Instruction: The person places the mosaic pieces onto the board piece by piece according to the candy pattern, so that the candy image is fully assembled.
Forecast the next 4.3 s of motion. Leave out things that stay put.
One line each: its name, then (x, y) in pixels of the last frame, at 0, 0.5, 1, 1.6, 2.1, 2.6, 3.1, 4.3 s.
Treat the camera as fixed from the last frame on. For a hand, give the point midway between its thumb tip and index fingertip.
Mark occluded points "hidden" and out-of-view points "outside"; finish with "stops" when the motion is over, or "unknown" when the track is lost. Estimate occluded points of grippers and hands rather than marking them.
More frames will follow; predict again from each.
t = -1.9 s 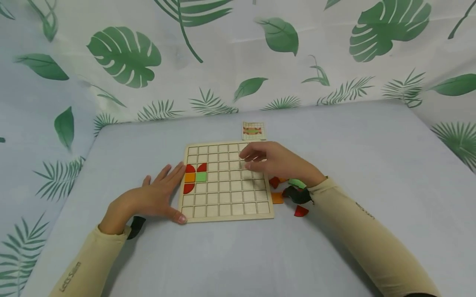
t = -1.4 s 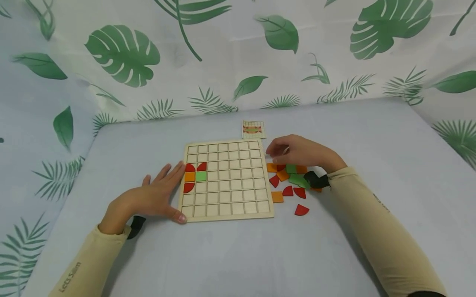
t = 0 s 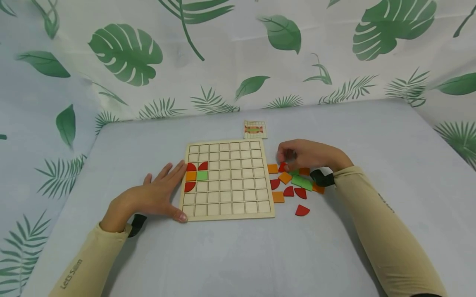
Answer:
red quarter-circle mosaic piece: (282, 167) (279, 159) (255, 164) (224, 177) (201, 184) stops
right hand: (290, 166) (286, 158) (264, 164) (235, 177) (213, 181) (213, 182) (215, 181) (259, 158)

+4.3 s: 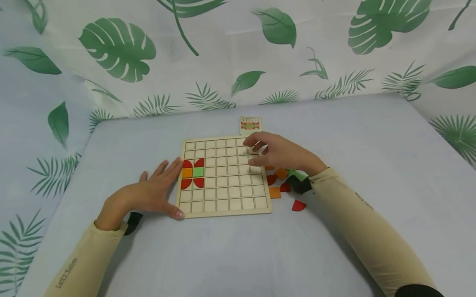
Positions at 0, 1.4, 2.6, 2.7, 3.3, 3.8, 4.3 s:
orange square mosaic piece: (270, 167) (269, 164) (262, 146) (260, 144) (239, 154) (215, 156) (209, 159)
right hand: (255, 155) (275, 163) (271, 144) (268, 144) (250, 153) (227, 155) (220, 156)

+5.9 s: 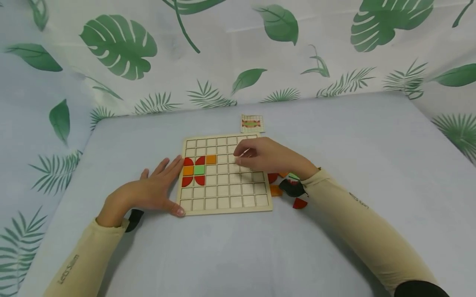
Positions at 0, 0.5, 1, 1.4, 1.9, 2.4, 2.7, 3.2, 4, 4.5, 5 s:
green square mosaic piece: (292, 163) (292, 163) (292, 163) (290, 163) (288, 159) (282, 154) (269, 153) (245, 162) (220, 159) (211, 164) (211, 168)
right hand: (244, 161) (268, 152) (288, 153) (296, 161) (293, 162) (288, 152) (276, 151) (254, 161) (231, 159) (223, 161) (222, 165)

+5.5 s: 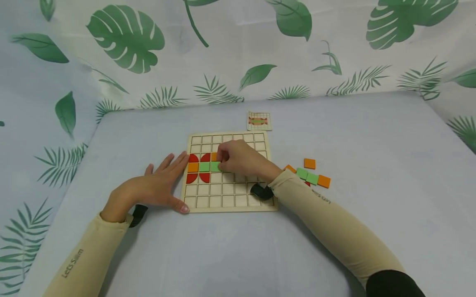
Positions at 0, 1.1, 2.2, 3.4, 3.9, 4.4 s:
orange square mosaic piece: (309, 163) (309, 163) (309, 163) (298, 151) (282, 152) (254, 160)
right hand: (229, 165) (238, 174) (304, 154) (304, 152) (292, 150) (266, 158)

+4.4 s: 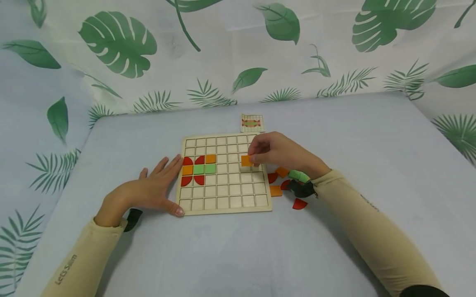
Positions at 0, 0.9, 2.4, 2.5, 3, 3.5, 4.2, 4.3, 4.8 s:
orange square mosaic piece: (247, 161) (211, 176) stops
right hand: (259, 159) (224, 174) (225, 176) (228, 177) (258, 166) (279, 165) (288, 171) (287, 171) (286, 167)

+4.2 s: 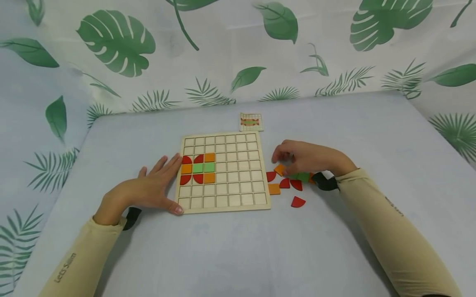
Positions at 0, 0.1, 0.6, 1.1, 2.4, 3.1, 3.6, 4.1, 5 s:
orange square mosaic piece: (280, 169) (279, 168) (278, 163) (276, 162) (226, 153) (220, 156) stops
right hand: (286, 169) (286, 169) (284, 165) (285, 159) (238, 151) (233, 156) (233, 156) (232, 155) (259, 158)

